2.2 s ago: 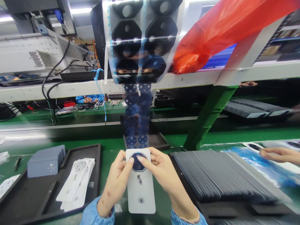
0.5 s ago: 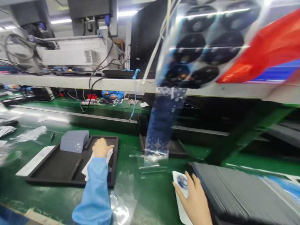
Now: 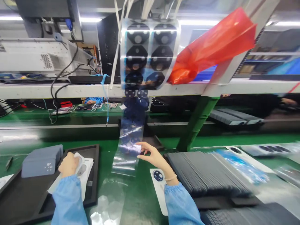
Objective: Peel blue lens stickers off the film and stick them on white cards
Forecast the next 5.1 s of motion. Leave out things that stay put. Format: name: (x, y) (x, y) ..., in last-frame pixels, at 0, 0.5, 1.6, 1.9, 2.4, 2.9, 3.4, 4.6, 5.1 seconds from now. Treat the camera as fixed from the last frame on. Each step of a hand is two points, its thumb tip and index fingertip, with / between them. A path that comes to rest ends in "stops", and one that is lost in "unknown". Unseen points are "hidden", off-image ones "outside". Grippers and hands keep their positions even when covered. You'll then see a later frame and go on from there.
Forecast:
white card: (70, 173) (126, 166) (122, 174) (124, 171) (127, 176) (118, 162) (125, 168) (143, 178) (142, 178)
round blue lens sticker: hidden hidden hidden hidden (139, 159) (148, 167) (148, 156) (138, 160) (137, 160)
clear film strip of blue lens stickers: (133, 128) (137, 121) (138, 122) (136, 121) (138, 121) (142, 126) (136, 121) stops
left hand: (81, 156)/(77, 156) (121, 149)/(122, 148) (122, 148)/(124, 150) (121, 149)/(120, 153) (123, 150)/(125, 152) (110, 141)/(109, 143) (119, 148)/(117, 149) (131, 158)/(132, 151) (130, 157)/(132, 151)
right hand: (138, 155)/(136, 142) (141, 152)/(139, 144) (141, 154)/(132, 153) (137, 158)/(133, 153) (141, 157)/(136, 154) (144, 158)/(146, 159) (148, 157)/(144, 150) (141, 156)/(147, 155) (140, 157)/(146, 157)

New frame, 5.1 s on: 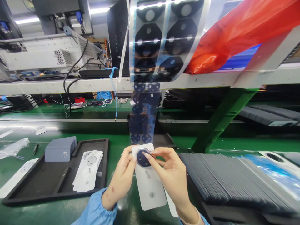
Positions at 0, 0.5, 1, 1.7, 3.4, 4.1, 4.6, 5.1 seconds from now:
white card: (149, 177) (149, 177) (147, 175) (148, 175) (180, 180) stops
white card: (89, 172) (89, 172) (89, 172) (89, 172) hidden (112, 160) (126, 162) (123, 164)
round blue lens sticker: (144, 157) (143, 157) (145, 158) (142, 156) (157, 161) hidden hidden hidden
round blue lens sticker: hidden hidden hidden hidden hidden (135, 146) (135, 151) (135, 157)
left hand: (137, 154)/(139, 148) (137, 154)/(139, 148) (144, 157)/(139, 150) (141, 154)/(136, 150) unknown
right hand: (147, 155)/(154, 155) (147, 155)/(152, 155) (148, 157)/(153, 154) (143, 159)/(141, 143) (155, 147)/(157, 140) (141, 149)/(143, 135) (141, 148)/(137, 141) (139, 158)/(134, 162)

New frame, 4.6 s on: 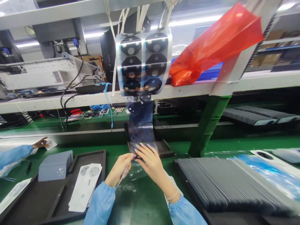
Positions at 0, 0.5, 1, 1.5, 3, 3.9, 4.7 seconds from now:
white card: (124, 174) (121, 175) (128, 180) (135, 174) (140, 182) stops
round blue lens sticker: (132, 162) (133, 168) (132, 167) (137, 165) stops
left hand: (135, 153)/(136, 160) (128, 150)/(130, 156) (126, 152)/(119, 148) (127, 155)/(128, 157) (128, 161)/(129, 160) (129, 161)/(129, 160) (133, 163)/(130, 160)
right hand: (138, 157)/(134, 151) (136, 168)/(132, 173) (133, 166)/(135, 158) (137, 162)/(143, 165) (136, 163)/(142, 169) (136, 163)/(142, 169) (137, 165)/(140, 168)

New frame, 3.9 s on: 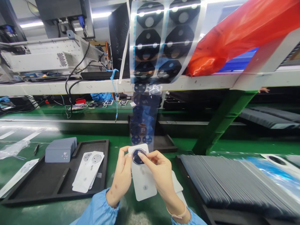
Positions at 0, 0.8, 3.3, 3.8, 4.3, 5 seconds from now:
white card: (142, 173) (142, 174) (161, 179) stops
white card: (90, 173) (90, 173) (97, 142) (95, 137) (96, 139) (98, 142)
round blue lens sticker: (139, 156) (140, 157) (157, 169) stops
left hand: (132, 152)/(132, 151) (137, 154)/(133, 150) (92, 135)/(90, 141) (87, 131)/(88, 136) unknown
right hand: (140, 154)/(145, 160) (141, 156)/(143, 159) (92, 206)/(101, 193) unknown

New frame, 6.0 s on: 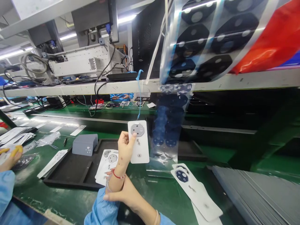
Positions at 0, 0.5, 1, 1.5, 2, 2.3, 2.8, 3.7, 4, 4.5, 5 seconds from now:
white card: (139, 142) (142, 144) (134, 142) (122, 139) (151, 164) (155, 165) (152, 167) (151, 157) (168, 170) (172, 174) (170, 177)
clear film strip of blue lens stickers: (169, 124) (169, 124) (169, 124) (169, 124) (169, 124) (168, 121) (169, 126) (174, 117) stops
left hand: (135, 133)/(131, 137) (138, 134)/(134, 138) (129, 132)/(126, 136) (118, 130)/(116, 132) (152, 145)/(154, 148) (155, 147)/(158, 149) (158, 155)/(157, 159) (148, 141)/(150, 145) (159, 151)/(164, 152) (162, 155)/(167, 154) (161, 155)/(169, 162)
right hand: (105, 200)/(110, 173) (125, 166)/(122, 156) (124, 183)/(123, 161) (150, 152)/(152, 149) (170, 149)/(174, 134) (167, 157)/(166, 139) (166, 169)/(161, 154) (169, 157)/(169, 158) (172, 154)/(172, 153) (170, 157)/(171, 158) (171, 157)/(172, 159)

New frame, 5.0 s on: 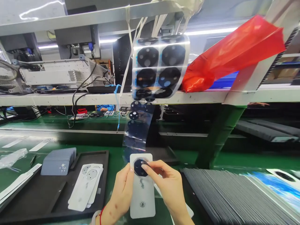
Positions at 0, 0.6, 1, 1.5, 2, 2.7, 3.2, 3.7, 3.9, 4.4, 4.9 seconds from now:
white card: (142, 186) (142, 186) (143, 183) (139, 184) (178, 190) (184, 207) stops
white card: (85, 188) (85, 188) (85, 188) (85, 188) (85, 188) (85, 188) (85, 188) (91, 186) (91, 184) (92, 163) (145, 185)
round blue lens sticker: (141, 167) (141, 167) (141, 165) (140, 163) (169, 171) (168, 184) (168, 184) hidden hidden hidden hidden
round blue lens sticker: hidden hidden hidden hidden hidden hidden (129, 171) (134, 164) (133, 168) (135, 167) (141, 169)
clear film strip of blue lens stickers: (138, 130) (138, 130) (138, 130) (138, 130) (139, 136) (143, 133) (138, 133) (139, 136) stops
left hand: (134, 165)/(143, 171) (135, 166)/(141, 175) (140, 168)/(143, 164) (142, 167)/(142, 166) (126, 156)/(124, 149) (134, 160)/(137, 160) (123, 153)/(122, 149) (95, 180)/(90, 172) (90, 171)/(87, 168) (92, 156)/(91, 160) (132, 163)/(134, 158)
right hand: (143, 166)/(145, 167) (144, 166)/(146, 168) (144, 165)/(154, 153) (145, 163)/(144, 152) (171, 168)/(168, 162) (138, 165)/(135, 162) (135, 172)/(130, 173) (137, 169)/(138, 163) (136, 171)/(136, 167) (137, 168)/(139, 166) (142, 166)/(144, 168)

